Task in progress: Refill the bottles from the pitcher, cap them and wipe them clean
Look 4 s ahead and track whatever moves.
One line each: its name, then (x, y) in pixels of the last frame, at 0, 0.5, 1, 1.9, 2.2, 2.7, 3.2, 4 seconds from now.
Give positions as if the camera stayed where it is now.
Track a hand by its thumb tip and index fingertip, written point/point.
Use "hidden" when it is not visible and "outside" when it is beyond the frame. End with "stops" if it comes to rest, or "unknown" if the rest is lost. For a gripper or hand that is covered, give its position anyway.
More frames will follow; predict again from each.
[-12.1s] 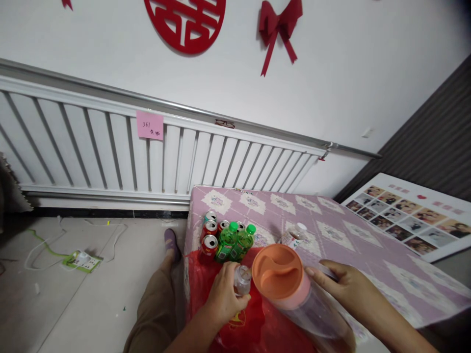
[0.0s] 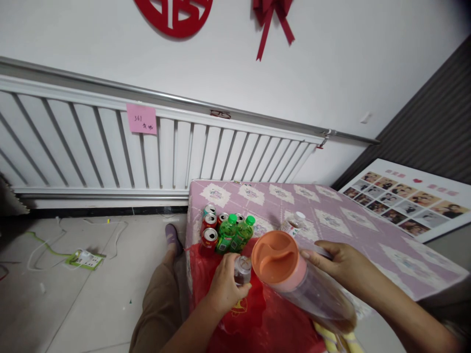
clear pitcher with orange lid: (302, 281) (302, 282) (302, 280) (295, 281) (298, 274) (293, 261) stops
yellow cloth: (338, 340) (338, 340) (338, 340) (338, 340) (338, 340) (338, 340) (338, 340) (328, 309)
right hand: (298, 250)/(314, 267) (298, 250)/(314, 267) (299, 250)/(314, 267) (302, 253)/(323, 271) (322, 257)/(329, 272) (319, 268)/(312, 281) (314, 278)/(302, 276) (321, 321)/(335, 309)

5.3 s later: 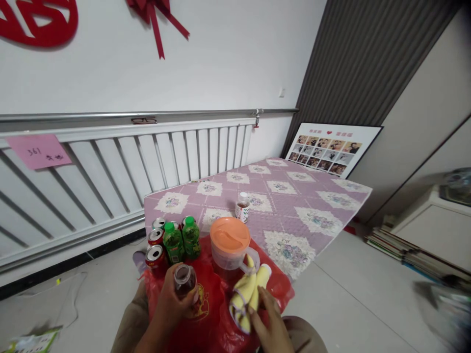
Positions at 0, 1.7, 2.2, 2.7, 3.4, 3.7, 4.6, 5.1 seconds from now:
white bottle cap: hidden (227, 277) (181, 268) (179, 269) (185, 265) stops
yellow cloth: (249, 294) (213, 290) stops
right hand: (251, 305)/(254, 287) (224, 284)/(224, 266) (186, 275)/(171, 267) (185, 275)/(170, 277) (178, 269)/(187, 260) (184, 273)/(185, 250) (181, 272)/(186, 261) (180, 271)/(182, 259)

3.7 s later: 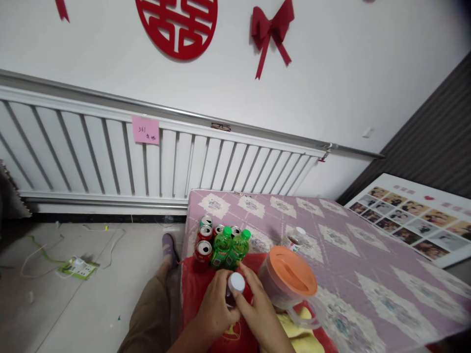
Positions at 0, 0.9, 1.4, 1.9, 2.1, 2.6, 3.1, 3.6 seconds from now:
white bottle cap: (237, 282) (237, 284) (237, 284) (234, 285) (232, 286) (230, 286) stops
yellow cloth: (300, 333) (300, 333) (300, 333) (300, 333) (300, 333) (304, 347) (304, 350) outside
left hand: (234, 302)/(236, 277) (234, 300)/(236, 279) (235, 299)/(237, 279) (233, 304)/(234, 279) (232, 305)/(231, 279) (233, 304)/(230, 280) (232, 304)/(229, 277) (232, 303)/(226, 274)
right hand: (237, 289)/(237, 264) (235, 287)/(237, 278) (234, 286)/(235, 274) (242, 304)/(247, 283) (266, 329)/(263, 315) outside/(276, 319) outside/(273, 326) outside/(283, 352)

